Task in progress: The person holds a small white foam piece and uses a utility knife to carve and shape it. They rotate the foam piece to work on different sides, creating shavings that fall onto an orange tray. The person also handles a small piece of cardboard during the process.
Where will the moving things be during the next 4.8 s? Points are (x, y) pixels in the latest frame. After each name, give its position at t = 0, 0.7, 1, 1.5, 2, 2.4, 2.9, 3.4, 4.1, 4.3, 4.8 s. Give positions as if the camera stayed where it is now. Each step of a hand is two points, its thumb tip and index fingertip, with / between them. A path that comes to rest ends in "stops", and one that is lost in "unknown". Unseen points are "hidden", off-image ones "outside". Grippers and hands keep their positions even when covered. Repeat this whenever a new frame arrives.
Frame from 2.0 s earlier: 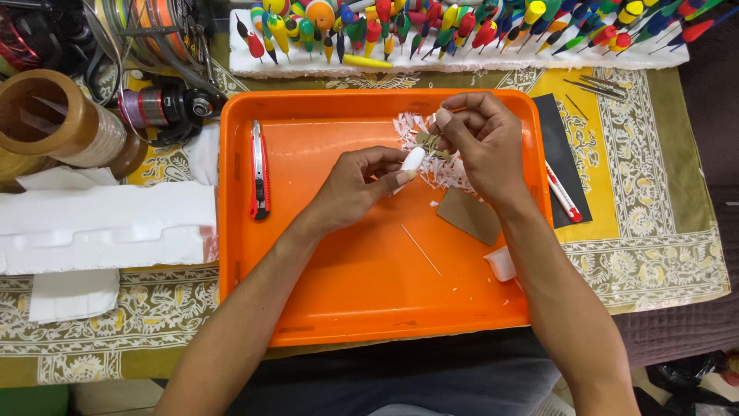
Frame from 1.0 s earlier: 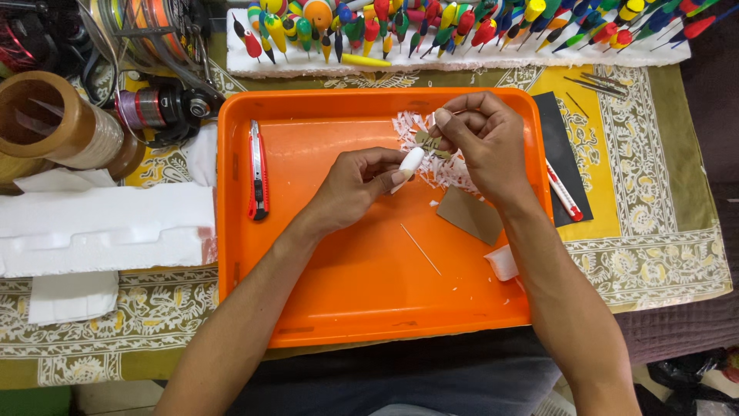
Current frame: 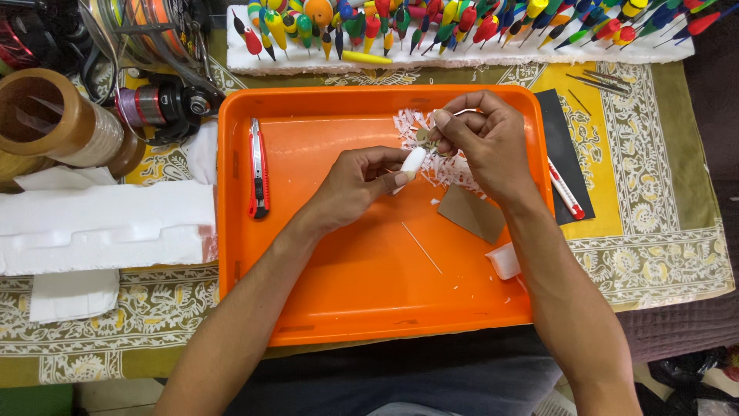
right hand: (439, 116)/(445, 109) (441, 115)/(444, 102) (439, 115)/(441, 103) (436, 117)/(442, 107) (437, 115)/(439, 104) (437, 115)/(439, 104) (430, 121)/(433, 111) (427, 124)/(432, 117) (424, 130)/(431, 122) stops

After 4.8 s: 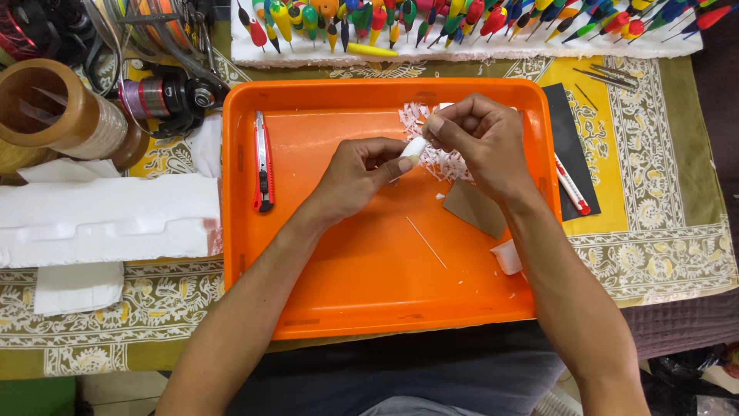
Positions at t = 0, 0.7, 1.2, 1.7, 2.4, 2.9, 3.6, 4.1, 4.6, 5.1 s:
right hand: (430, 121)/(434, 118) (425, 127)/(427, 125) (426, 132)/(427, 130) (428, 128)/(422, 128) (424, 132)/(421, 132) (424, 135)/(420, 133) (433, 123)/(424, 128) (427, 131)/(423, 127) stops

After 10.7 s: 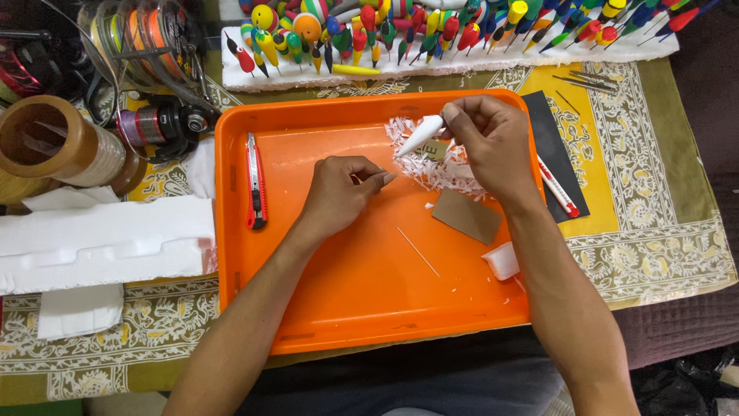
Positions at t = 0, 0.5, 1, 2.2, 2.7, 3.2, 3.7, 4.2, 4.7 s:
white foam float body on a thin stick: (421, 134) (394, 158) (373, 142) (384, 154) (389, 160) (388, 160) (390, 159) (403, 147) (405, 137)
left hand: (386, 175)/(387, 177) (402, 182)/(385, 149) (373, 150)/(379, 137) (391, 165)/(388, 155) (393, 169)/(394, 163) (390, 170)/(393, 165) (390, 170)/(395, 164) (391, 174)/(395, 177) (398, 185)/(381, 146)
right hand: (446, 110)/(443, 110) (409, 135)/(408, 137) (412, 140)/(413, 125) (396, 133)/(388, 124) (394, 138)/(392, 141) (397, 139)/(395, 141) (397, 139)/(395, 141) (416, 123)/(415, 126) (422, 117)/(425, 119)

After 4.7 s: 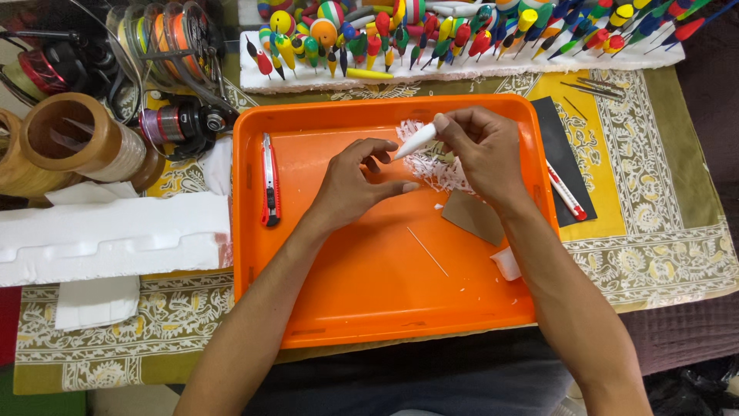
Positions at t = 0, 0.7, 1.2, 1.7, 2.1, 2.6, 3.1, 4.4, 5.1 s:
white foam float body on a thin stick: (418, 139) (424, 133) (416, 141) (427, 135) (419, 140) (418, 149) (423, 157) (415, 168) (394, 154)
left hand: (410, 185)/(394, 148) (385, 170)/(386, 157) (392, 162)/(389, 160) (380, 159)/(378, 152) (378, 156)/(375, 147) (379, 155)/(377, 147) (377, 215)/(373, 197) (389, 314)/(395, 297) (387, 321)/(391, 305)
right hand: (436, 120)/(438, 122) (449, 112)/(448, 117) (436, 123)/(438, 129) (445, 117)/(446, 111) (436, 122)/(434, 117) (433, 128)/(429, 125) (434, 135)/(436, 136) (432, 147)/(434, 149) (409, 129)/(409, 127)

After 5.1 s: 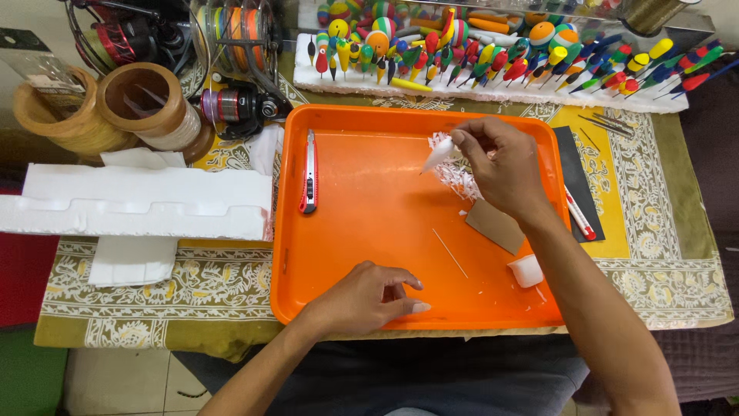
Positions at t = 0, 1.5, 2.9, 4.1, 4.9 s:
white foam float body on a thin stick: (439, 154) (351, 67) (356, 68) (367, 55) (367, 55)
left hand: (418, 304)/(419, 293) (397, 287)/(379, 282) (400, 288)/(374, 285) (400, 181)/(405, 180) (460, 148)/(451, 137)
right hand: (456, 133)/(455, 131) (358, 56)/(355, 58) (363, 50)/(366, 58) (420, 185)/(416, 158) (444, 166)/(443, 144)

